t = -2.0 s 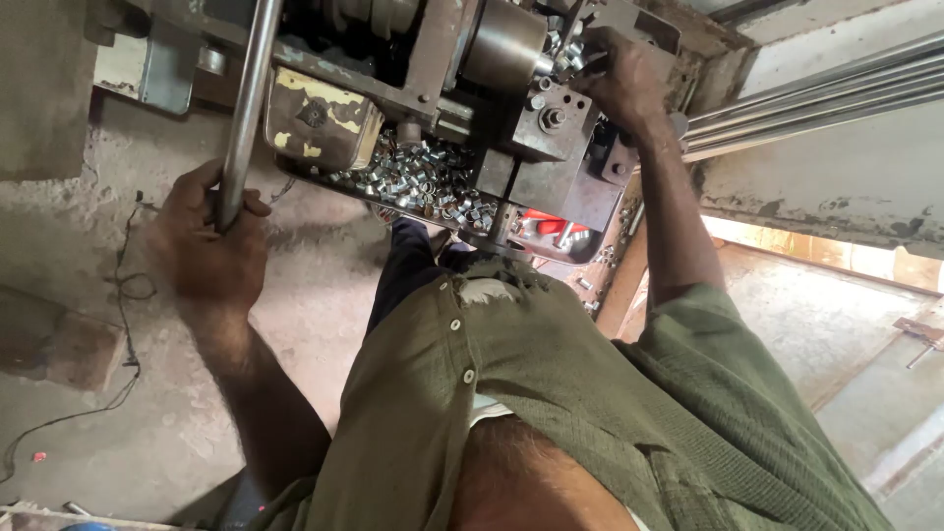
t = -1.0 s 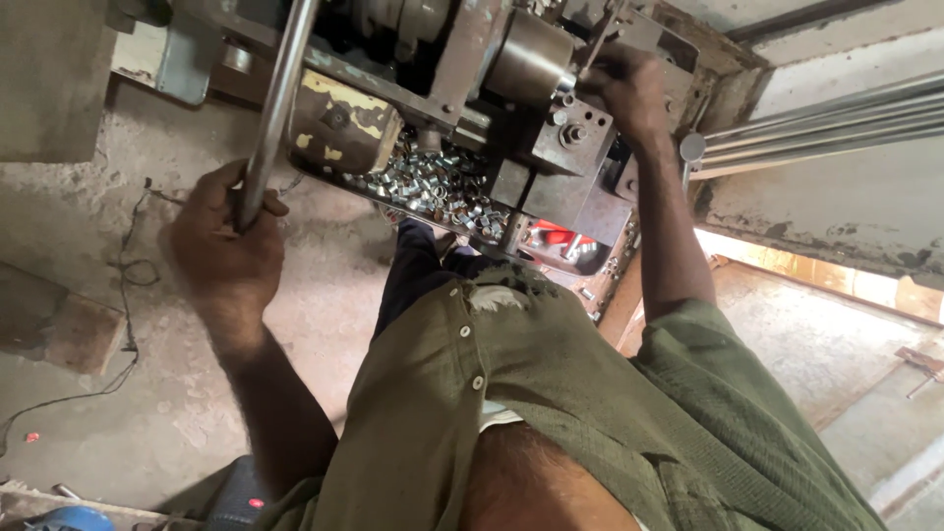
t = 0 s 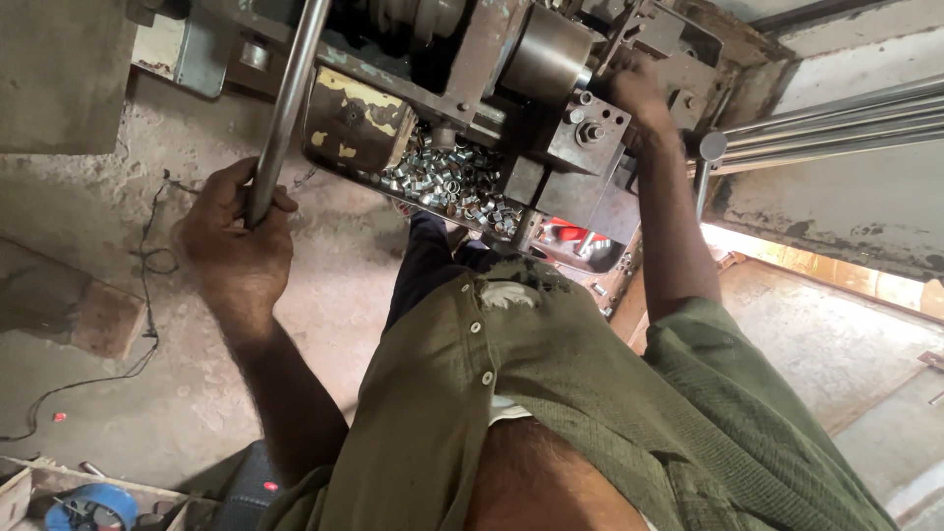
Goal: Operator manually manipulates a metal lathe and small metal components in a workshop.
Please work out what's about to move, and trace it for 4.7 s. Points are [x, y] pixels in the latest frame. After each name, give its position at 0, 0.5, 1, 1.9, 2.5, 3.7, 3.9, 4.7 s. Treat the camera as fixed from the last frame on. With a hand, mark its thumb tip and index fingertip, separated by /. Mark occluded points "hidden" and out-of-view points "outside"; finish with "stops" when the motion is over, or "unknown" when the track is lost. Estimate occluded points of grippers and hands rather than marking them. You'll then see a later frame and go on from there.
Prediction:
long steel clamping lever: [295, 80] [301, 87] [236, 137] [117, 129] [141, 163] outside [39, 125] [251, 236]
dark carriage lever with round hub: [701, 192] [701, 192] [701, 192] [701, 192] [701, 192] [701, 192] [701, 192] [469, 178]
left hand: [270, 204]/[261, 162] [270, 203]/[271, 174] [249, 182]/[234, 155] [236, 243]/[192, 186] [247, 267]/[200, 202] [140, 278]/[88, 208] [158, 279]/[124, 212] [393, 250]/[406, 223]
right hand: [604, 76]/[593, 62] [720, 29]/[700, 33] [644, 150]/[652, 142] [456, 170]/[463, 156] [379, 181]/[380, 167] [379, 272]/[392, 253] [441, 323]/[449, 303] [471, 206]/[486, 223]

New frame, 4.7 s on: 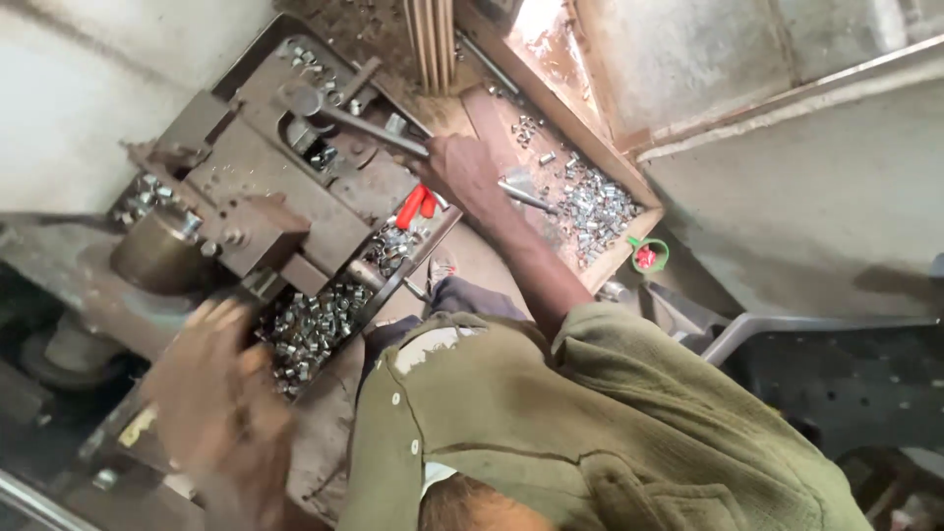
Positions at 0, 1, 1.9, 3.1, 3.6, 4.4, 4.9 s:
long steel clamping lever: [37, 504] [37, 504] [37, 504] outside outside outside outside
dark carriage lever with round hub: [386, 136] hidden [476, 137] [461, 172] stops
left hand: [256, 342]/[237, 312] outside [188, 515]/[166, 521] [116, 514]/[165, 493] [121, 496]/[162, 484] [123, 495]/[169, 482] [139, 483]/[165, 472]
right hand: [407, 160]/[440, 156] [401, 177]/[418, 178] [453, 125]/[460, 62] outside outside outside [369, 68]/[378, 30]

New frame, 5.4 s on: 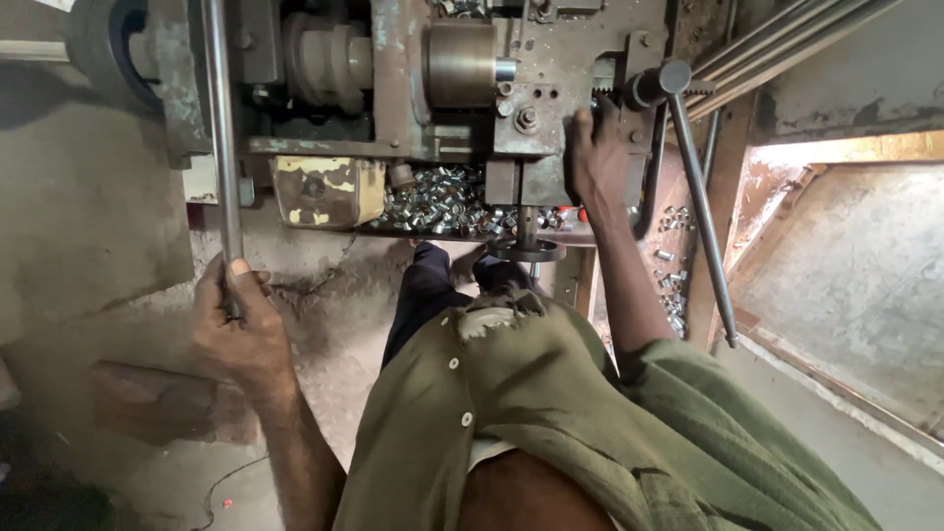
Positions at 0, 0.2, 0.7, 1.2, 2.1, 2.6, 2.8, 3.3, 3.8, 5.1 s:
long steel clamping lever: [221, 111] [229, 125] [248, 133] [275, 116] [312, 131] [305, 164] [269, 167] [236, 157] [145, 174] [153, 154]
round cross-slide handwheel: [527, 251] [527, 251] [527, 251] [527, 251] [527, 251] [527, 251] [527, 251] [537, 246] [528, 253] [554, 225]
left hand: [236, 263]/[232, 254] [241, 265]/[232, 255] [275, 267]/[262, 244] [303, 306]/[286, 245] [332, 313]/[313, 249] [339, 348]/[328, 266] [326, 336]/[301, 258] [268, 309]/[236, 302] [20, 372]/[55, 343] [14, 404]/[36, 378]
right hand: [580, 110]/[600, 98] [590, 158]/[596, 153] [473, 212]/[457, 170] [452, 124]/[450, 105] [514, 269]/[516, 258] [562, 301]/[574, 296] [571, 301]/[584, 305] [542, 258]/[546, 237] [528, 263]/[536, 269] [551, 277]/[546, 283]

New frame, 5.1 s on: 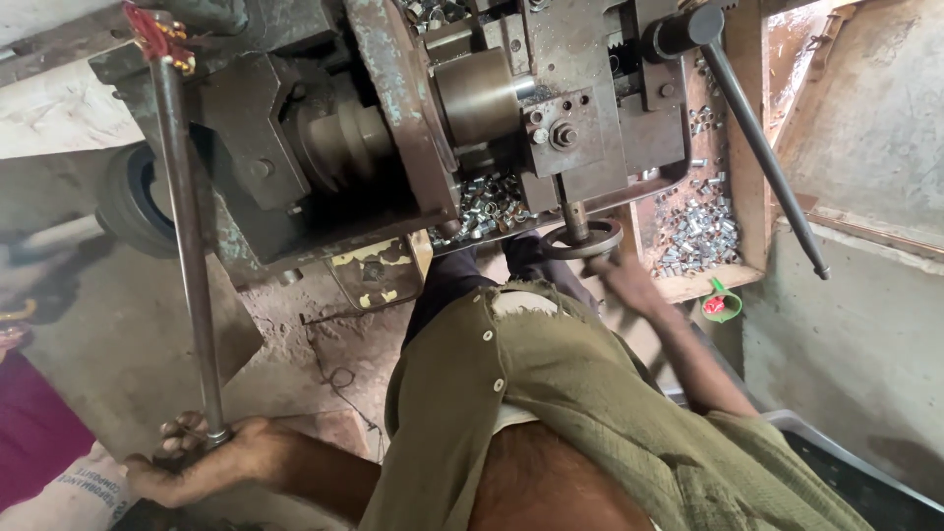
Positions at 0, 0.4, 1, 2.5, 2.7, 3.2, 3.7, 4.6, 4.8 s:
left hand: [129, 474]/[141, 446] [136, 475]/[131, 441] [129, 471]/[136, 445] [130, 480]/[127, 457] [127, 481]/[129, 453] [198, 422]/[161, 454] [126, 468]/[124, 448] [133, 471]/[144, 450] [135, 466]/[150, 446]
right hand: [588, 265]/[583, 270] [570, 266]/[565, 270] [572, 265]/[562, 270] [561, 250]/[554, 259] [570, 240]/[571, 242] [591, 248]/[583, 237] [602, 253]/[595, 246] [652, 220]/[620, 258] [617, 234]/[601, 257]

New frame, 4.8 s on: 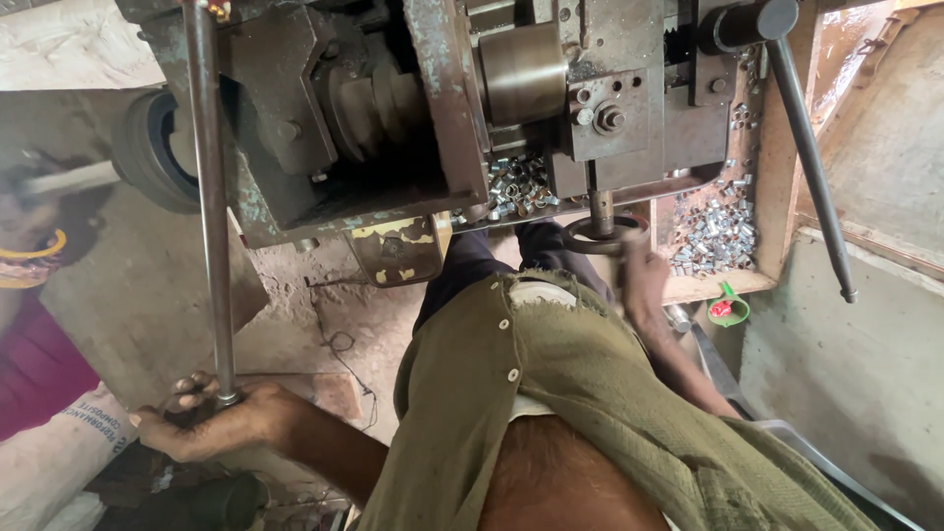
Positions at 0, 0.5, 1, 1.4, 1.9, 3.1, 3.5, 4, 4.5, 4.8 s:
left hand: [140, 425]/[156, 406] [153, 432]/[138, 403] [194, 387]/[155, 413] [143, 425]/[141, 401] [139, 424]/[142, 400] [206, 374]/[159, 415] [147, 433]/[133, 406] [137, 431]/[141, 410] [131, 434]/[145, 415] [145, 432]/[149, 409]
right hand: [638, 236]/[618, 258] [605, 271]/[593, 273] [579, 249]/[575, 241] [593, 246]/[592, 236] [674, 227]/[638, 256] [588, 242]/[574, 243] [589, 261]/[587, 238] [625, 234]/[607, 248] [674, 219]/[639, 254] [615, 235]/[600, 255]

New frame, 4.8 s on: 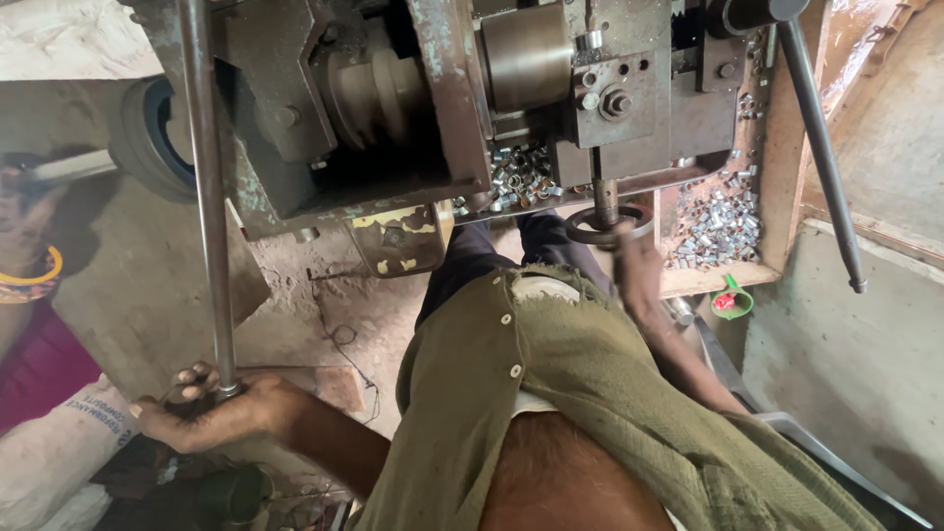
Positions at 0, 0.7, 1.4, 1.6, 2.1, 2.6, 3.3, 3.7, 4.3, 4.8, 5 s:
long steel clamping lever: [211, 184] [215, 183] [209, 185] [214, 186] [212, 188] [215, 186] [212, 187] [214, 189] [225, 185] [227, 186] [232, 181]
left hand: [150, 419]/[153, 396] [195, 414]/[154, 396] [143, 419]/[143, 398] [145, 418]/[155, 399] [143, 422]/[157, 398] [209, 408]/[150, 406] [155, 425]/[142, 397] [170, 433]/[145, 405] [160, 411]/[183, 395] [173, 411]/[183, 394] [189, 408]/[164, 385]
right hand: [623, 228]/[607, 249] [580, 237]/[578, 241] [578, 250]/[577, 243] [646, 222]/[622, 230] [679, 212]/[641, 243] [581, 233]/[575, 232] [574, 248]/[564, 241] [585, 244]/[586, 235] [698, 215]/[658, 240] [614, 225]/[602, 240] [596, 232]/[593, 230]

